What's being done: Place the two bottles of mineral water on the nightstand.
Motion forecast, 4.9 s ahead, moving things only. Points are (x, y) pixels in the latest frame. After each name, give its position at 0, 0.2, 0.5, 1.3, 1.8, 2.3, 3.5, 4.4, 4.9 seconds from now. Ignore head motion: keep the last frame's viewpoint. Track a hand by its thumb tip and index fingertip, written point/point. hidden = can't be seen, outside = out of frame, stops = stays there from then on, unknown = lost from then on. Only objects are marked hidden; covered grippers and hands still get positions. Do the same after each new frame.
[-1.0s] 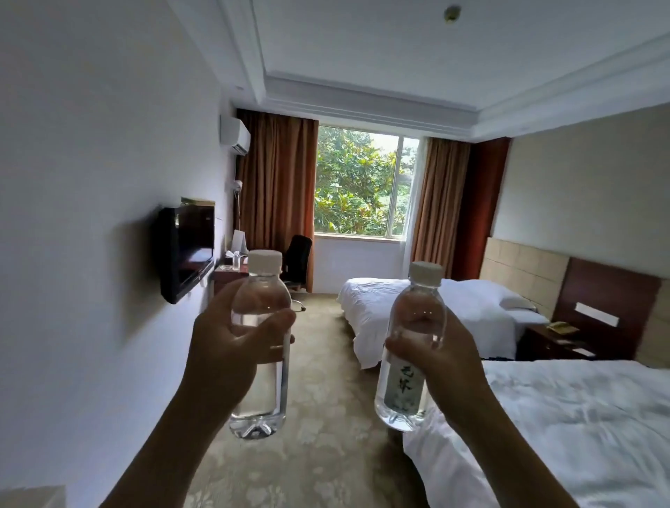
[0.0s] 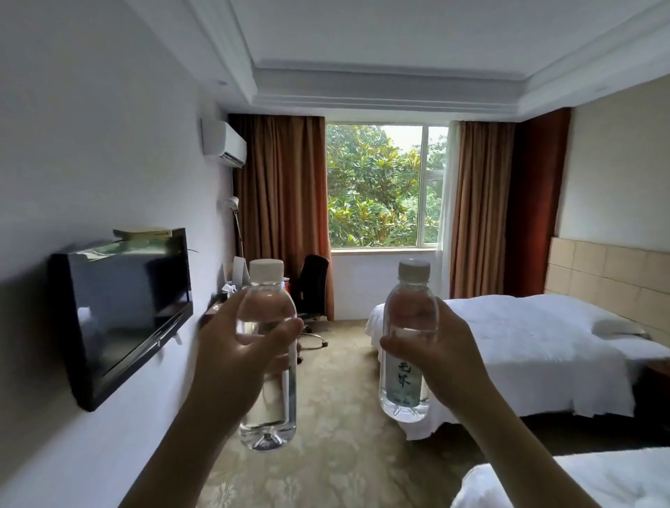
clear water bottle with white cap: (267, 356) (281, 306) (304, 268) (353, 241) (394, 233) (454, 243) (592, 244) outside outside
clear water bottle with white cap: (408, 341) (370, 313) (357, 275) (386, 243) (423, 238) (472, 245) (624, 251) outside outside
left hand: (298, 331)/(286, 300) (302, 292)/(295, 280) (317, 257)/(314, 252) (361, 235)/(358, 234) (403, 232)/(401, 226) (460, 242)/(461, 234) (598, 244)/(602, 238) outside outside
right hand: (384, 343)/(391, 314) (353, 312)/(361, 297) (345, 274)/(352, 265) (378, 244)/(383, 238) (416, 238)/(426, 234) (466, 243)/(478, 241) (617, 251)/(627, 248) outside outside

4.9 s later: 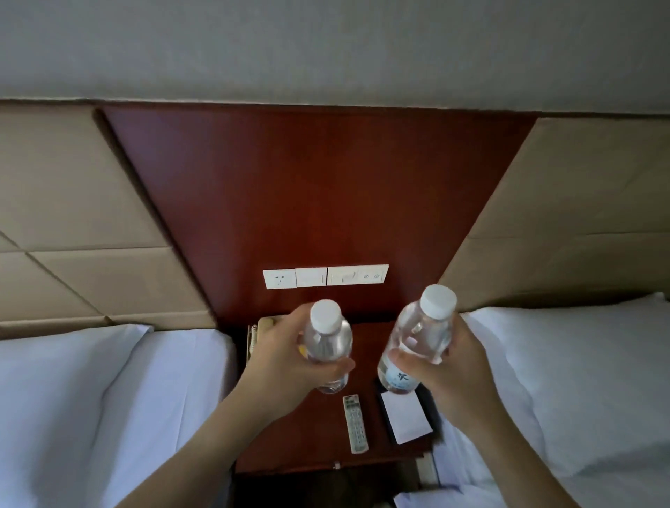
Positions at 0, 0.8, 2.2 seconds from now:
clear water bottle with white cap: (328, 348) (339, 341) (339, 320)
clear water bottle with white cap: (417, 340) (366, 342) (360, 318)
left hand: (356, 368)/(339, 314) (348, 353)/(343, 330) (339, 341)/(342, 326)
right hand: (391, 359)/(408, 321) (356, 354)/(363, 334) (352, 339)/(351, 321)

